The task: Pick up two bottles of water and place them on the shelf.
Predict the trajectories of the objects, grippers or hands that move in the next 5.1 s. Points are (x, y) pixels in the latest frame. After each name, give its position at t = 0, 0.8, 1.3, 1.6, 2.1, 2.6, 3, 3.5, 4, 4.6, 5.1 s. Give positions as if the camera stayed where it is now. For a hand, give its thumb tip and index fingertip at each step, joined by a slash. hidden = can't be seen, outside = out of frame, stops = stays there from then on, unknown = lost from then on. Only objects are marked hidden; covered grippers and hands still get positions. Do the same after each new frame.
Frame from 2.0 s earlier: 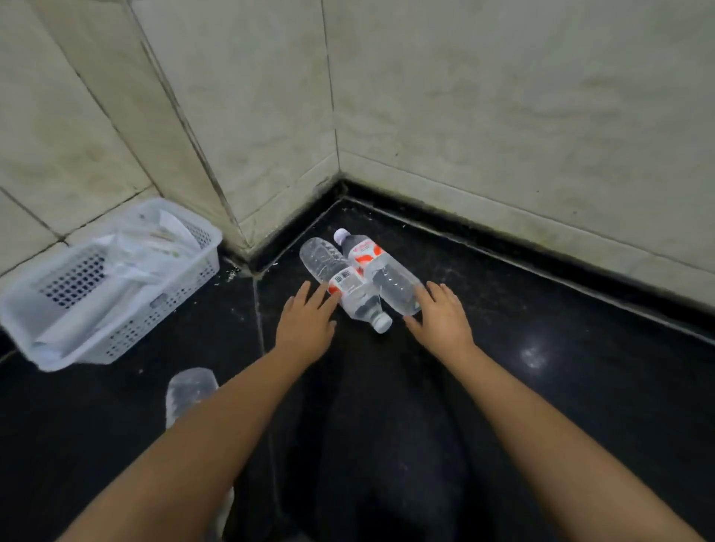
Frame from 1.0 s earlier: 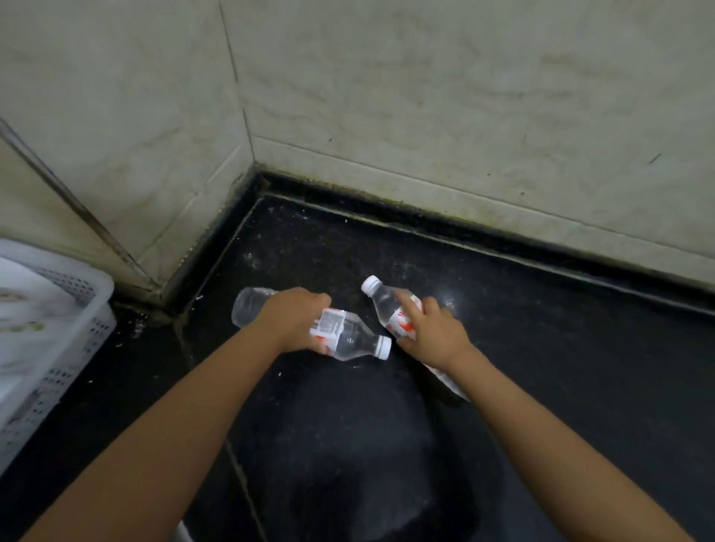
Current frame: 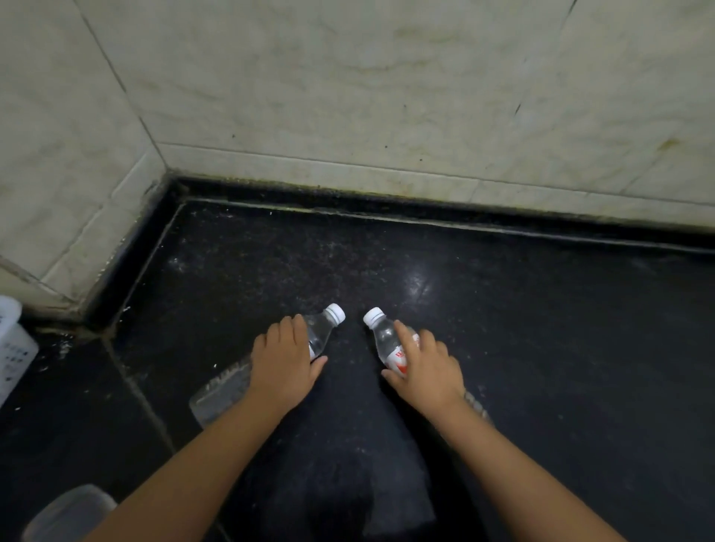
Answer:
clear water bottle with white cap: (266, 367) (379, 382) outside outside outside outside outside outside outside outside outside
clear water bottle with white cap: (422, 369) (554, 446) outside hidden hidden outside outside outside outside outside outside
left hand: (315, 390)/(290, 346) (421, 387)/(393, 333) outside unknown
right hand: (379, 367)/(397, 313) (505, 409)/(531, 345) outside unknown

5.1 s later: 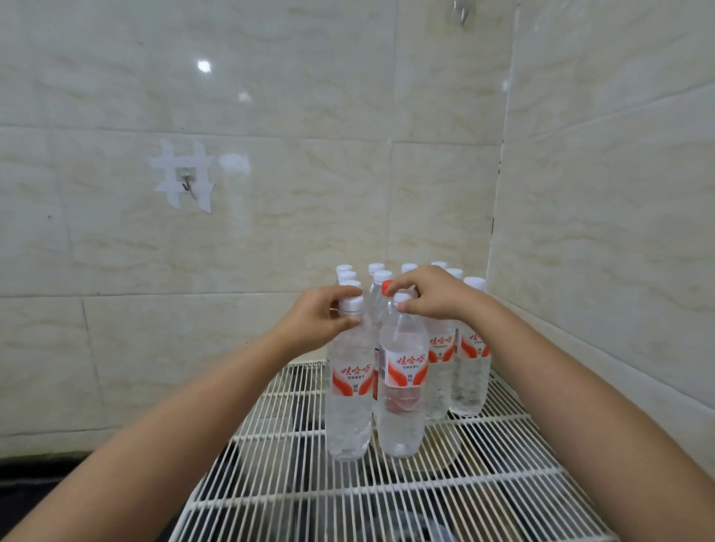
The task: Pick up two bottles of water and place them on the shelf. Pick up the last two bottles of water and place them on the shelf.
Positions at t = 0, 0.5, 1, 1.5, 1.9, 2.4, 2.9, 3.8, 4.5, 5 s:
left hand: (358, 316)/(357, 286) (364, 320)/(368, 291) (365, 298)/(368, 285) (98, 373)/(113, 347) unknown
right hand: (393, 304)/(379, 291) (395, 304)/(381, 287) (385, 306)/(377, 281) (186, 318)/(194, 294) unknown

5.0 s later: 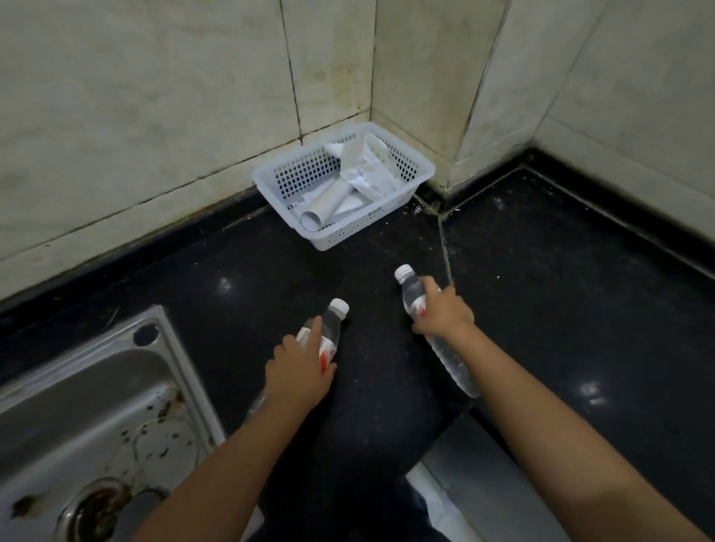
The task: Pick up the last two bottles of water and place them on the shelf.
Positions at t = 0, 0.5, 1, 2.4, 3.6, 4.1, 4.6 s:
clear water bottle with white cap: (299, 360) (359, 370) outside hidden hidden hidden hidden
clear water bottle with white cap: (437, 330) (472, 383) outside hidden hidden hidden hidden
left hand: (335, 358)/(313, 309) (393, 364)/(375, 309) outside unknown
right hand: (414, 327)/(420, 280) (444, 366)/(472, 313) unknown

